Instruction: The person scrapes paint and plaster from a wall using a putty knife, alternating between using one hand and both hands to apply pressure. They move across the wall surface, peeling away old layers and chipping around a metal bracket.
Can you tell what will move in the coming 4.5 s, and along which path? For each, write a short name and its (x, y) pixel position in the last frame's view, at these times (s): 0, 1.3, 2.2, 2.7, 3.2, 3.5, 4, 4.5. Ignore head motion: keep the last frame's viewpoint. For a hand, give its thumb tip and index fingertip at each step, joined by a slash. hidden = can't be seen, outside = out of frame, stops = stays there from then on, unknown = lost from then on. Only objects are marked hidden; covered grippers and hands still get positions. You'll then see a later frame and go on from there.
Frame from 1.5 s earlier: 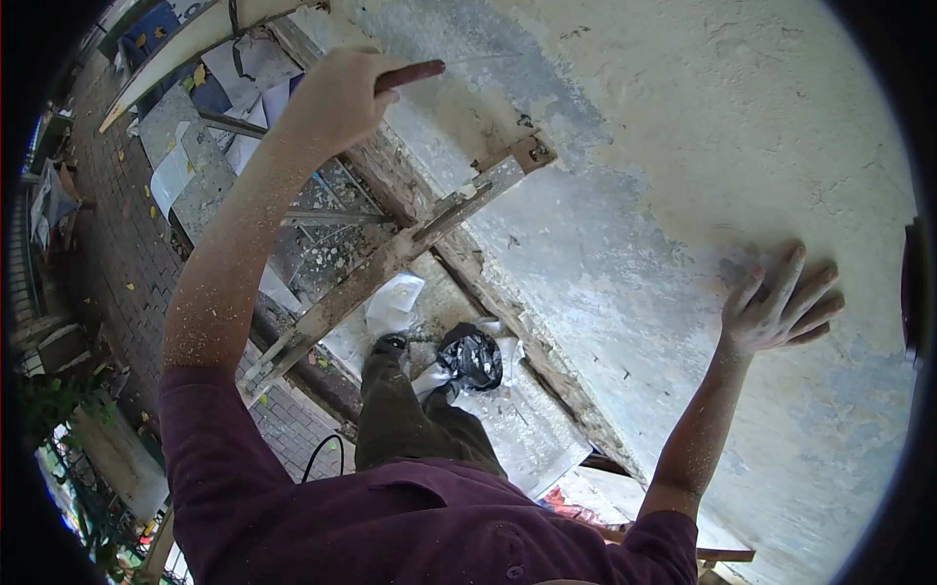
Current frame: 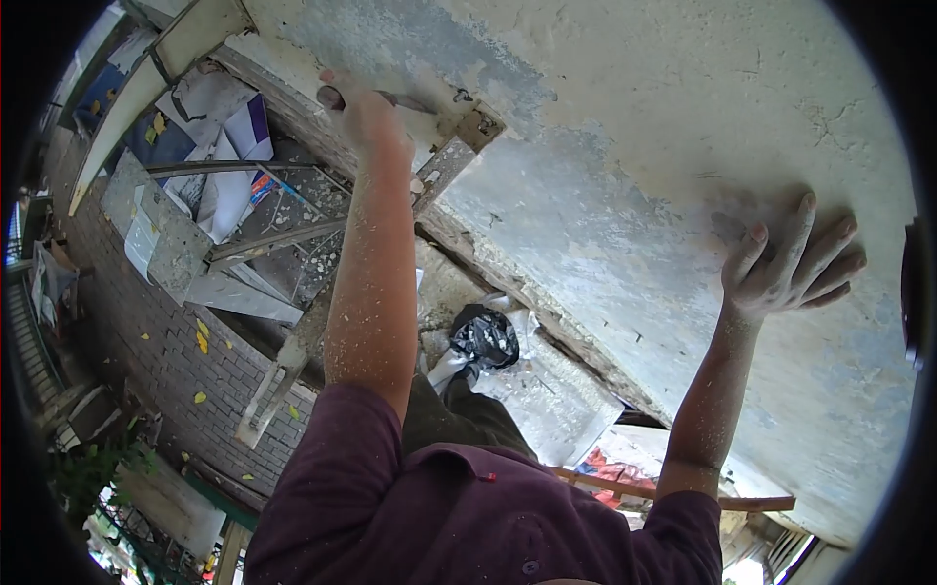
putty knife with dark red handle: (384, 99) (395, 118) (360, 87) (359, 108) (283, 120) (229, 162) (323, 47) (292, 4)
left hand: (323, 72)/(343, 80) (381, 74)/(377, 83) (339, 57)/(341, 61) (348, 61)/(337, 61) (303, 134)/(315, 130) (231, 172)/(237, 125) (325, 61)/(323, 51) (287, 5)/(294, 0)

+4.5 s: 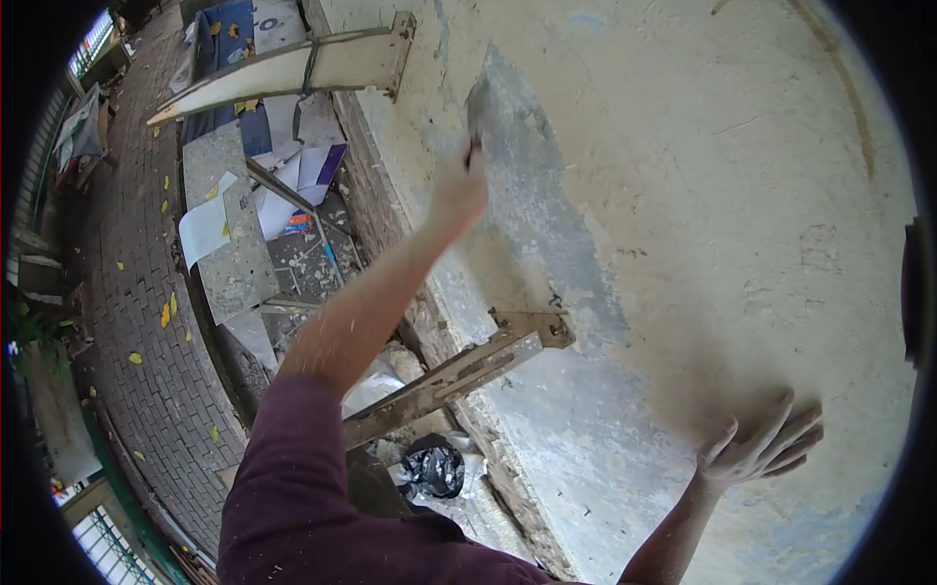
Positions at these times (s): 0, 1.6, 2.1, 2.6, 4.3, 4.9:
putty knife with dark red handle: (474, 135) (435, 101) (423, 154) (406, 101) (431, 210) (422, 165)
left hand: (474, 136)/(475, 129) (435, 106)/(438, 109) (424, 149)/(424, 143) (416, 131)/(414, 134) (436, 213)/(436, 216) (421, 173)/(427, 176)
right hand: (736, 419)/(797, 394) (724, 403)/(794, 384) (720, 399)/(791, 381) unknown

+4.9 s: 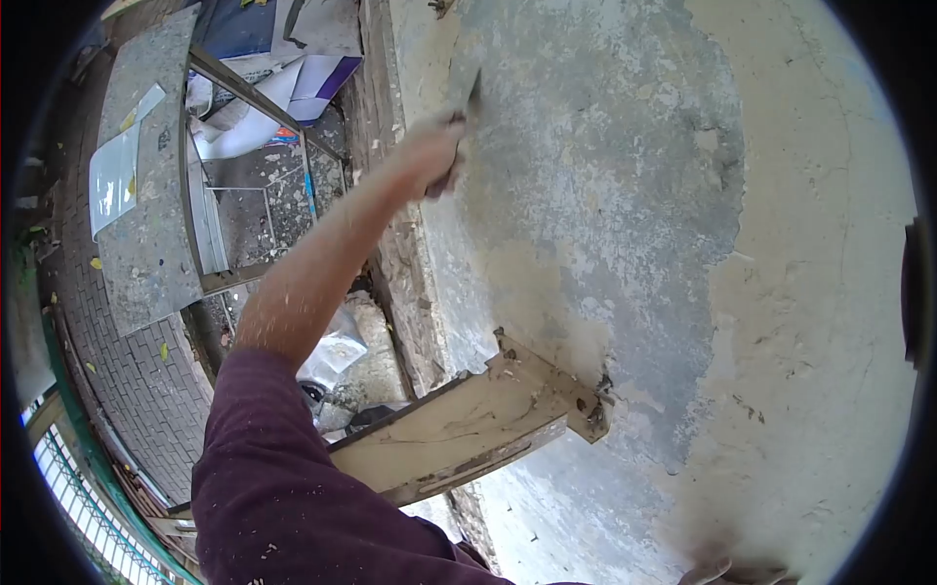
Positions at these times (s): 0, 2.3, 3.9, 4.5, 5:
putty knife with dark red handle: (464, 114) (429, 178) hidden (417, 104) (418, 111)
left hand: (459, 127)/(467, 132) (430, 168)/(432, 178) unknown

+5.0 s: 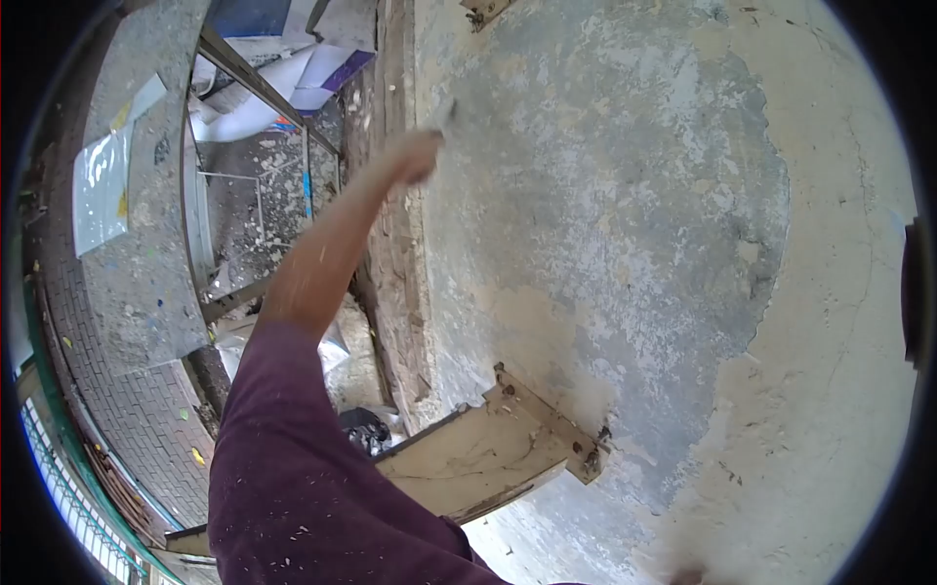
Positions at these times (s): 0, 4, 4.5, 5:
putty knife with dark red handle: (438, 129) hidden hidden (476, 135)

